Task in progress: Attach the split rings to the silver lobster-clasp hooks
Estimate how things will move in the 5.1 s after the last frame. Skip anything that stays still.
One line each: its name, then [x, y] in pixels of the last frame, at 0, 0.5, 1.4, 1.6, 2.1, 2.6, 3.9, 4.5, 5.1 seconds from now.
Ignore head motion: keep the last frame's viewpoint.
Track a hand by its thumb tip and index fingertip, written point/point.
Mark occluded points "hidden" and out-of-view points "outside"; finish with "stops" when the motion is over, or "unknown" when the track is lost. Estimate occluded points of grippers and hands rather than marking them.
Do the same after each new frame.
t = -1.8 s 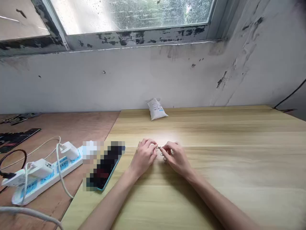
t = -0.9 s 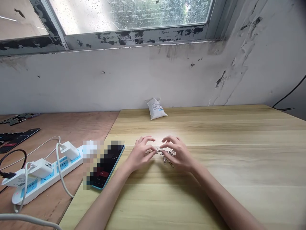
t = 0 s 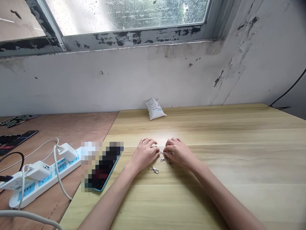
silver lobster-clasp hook: hidden [162, 154] [162, 147] [161, 147] stops
left hand: [159, 152]/[160, 152] [159, 153]/[159, 153] [155, 147]/[157, 147] stops
right hand: [165, 152]/[165, 154] [164, 152]/[164, 154] [164, 146]/[161, 147] [164, 148]/[159, 146] [163, 147]/[163, 149] [162, 144]/[163, 146] [163, 145]/[162, 146] stops

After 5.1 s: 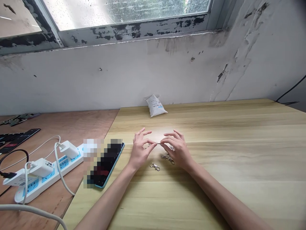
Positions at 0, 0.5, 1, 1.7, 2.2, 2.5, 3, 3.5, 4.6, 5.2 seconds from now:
silver lobster-clasp hook: [160, 143] [157, 144] [159, 145] [158, 145] [159, 145] [161, 147] [155, 158] stops
silver lobster-clasp hook: hidden hidden hidden hidden hidden hidden hidden [167, 153] [158, 144] [159, 145]
small metal split ring: [157, 143] [156, 142] [158, 144] [157, 143] [155, 144] [153, 147] [153, 148] [154, 151] stops
right hand: [162, 143]/[161, 145] [159, 145]/[158, 147] [160, 144]/[160, 147] [159, 146]/[158, 146] [160, 145]/[161, 148] [163, 148]/[163, 152] [169, 152]/[168, 154] [171, 152]/[169, 156] [160, 145]/[158, 143] [159, 145]/[159, 147]

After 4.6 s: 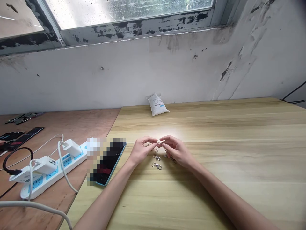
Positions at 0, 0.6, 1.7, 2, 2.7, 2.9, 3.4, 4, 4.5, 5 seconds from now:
small metal split ring: [158, 142] [159, 144] hidden hidden [159, 143] [157, 143] [153, 145] [144, 153] [148, 153] [154, 150]
left hand: [159, 144]/[159, 142] [159, 146]/[159, 145] [161, 144]/[160, 144] [162, 144]/[160, 144] [160, 143]/[161, 143] [161, 143]/[162, 143] [153, 146]/[155, 147] [136, 161]/[137, 163] [149, 155]/[149, 158] [155, 150]/[154, 152]
right hand: [162, 143]/[160, 142] [161, 144]/[161, 145] [159, 148]/[157, 149] [161, 147]/[158, 150] [160, 146]/[158, 150] [160, 145]/[159, 151] [161, 143]/[162, 149] [161, 144]/[162, 149] [160, 146]/[161, 150] [160, 147]/[159, 151]

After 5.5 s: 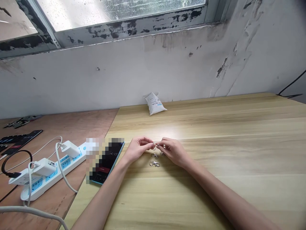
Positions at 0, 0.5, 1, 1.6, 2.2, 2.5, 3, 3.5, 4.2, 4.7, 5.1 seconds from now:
silver lobster-clasp hook: [157, 144] [157, 143] [157, 141] [157, 144] [156, 143] [155, 143] [158, 146] [163, 149] [157, 154] stops
right hand: [158, 146]/[154, 147] [159, 144]/[155, 145] [159, 143]/[158, 147] [159, 146]/[159, 150] [158, 146]/[156, 150] [157, 146]/[155, 151] [161, 147]/[162, 154] [166, 151]/[165, 154] [167, 152]/[165, 154] [164, 146]/[166, 151] [166, 149]/[168, 153]

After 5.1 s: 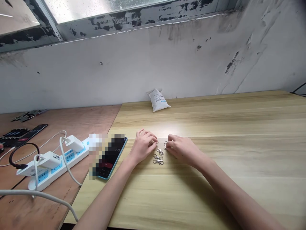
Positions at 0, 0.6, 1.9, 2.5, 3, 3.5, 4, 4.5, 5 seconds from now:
left hand: [156, 142]/[158, 145] [160, 146]/[158, 146] [161, 139]/[159, 137] [157, 141]/[158, 143] [152, 145]/[153, 144] [154, 141]/[154, 142] [153, 138]/[158, 137] [157, 139]/[157, 140] [158, 141]/[156, 143]
right hand: [169, 146]/[172, 151] [165, 146]/[166, 148] [164, 144]/[163, 146] [167, 144]/[167, 148] [172, 141]/[172, 145] [169, 142]/[167, 144] [170, 142]/[170, 145] [171, 142]/[172, 145] [170, 139]/[170, 143]

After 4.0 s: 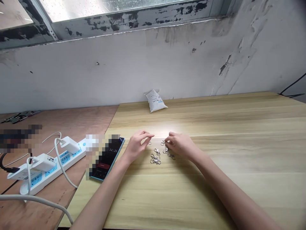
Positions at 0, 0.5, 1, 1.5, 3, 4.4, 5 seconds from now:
silver lobster-clasp hook: hidden hidden hidden [157, 139] [157, 139] [175, 142] [174, 141]
left hand: [151, 138]/[155, 137] [154, 140]/[154, 141] [155, 142]/[154, 143] [156, 142]/[156, 143] [155, 140]/[153, 142] [165, 154]/[165, 155] [161, 148]/[163, 147]
right hand: [167, 142]/[167, 145] [168, 142]/[169, 145] [167, 139]/[167, 143] [158, 139]/[158, 141] [159, 138]/[157, 144] [180, 149]/[183, 151] [176, 153]/[178, 152]

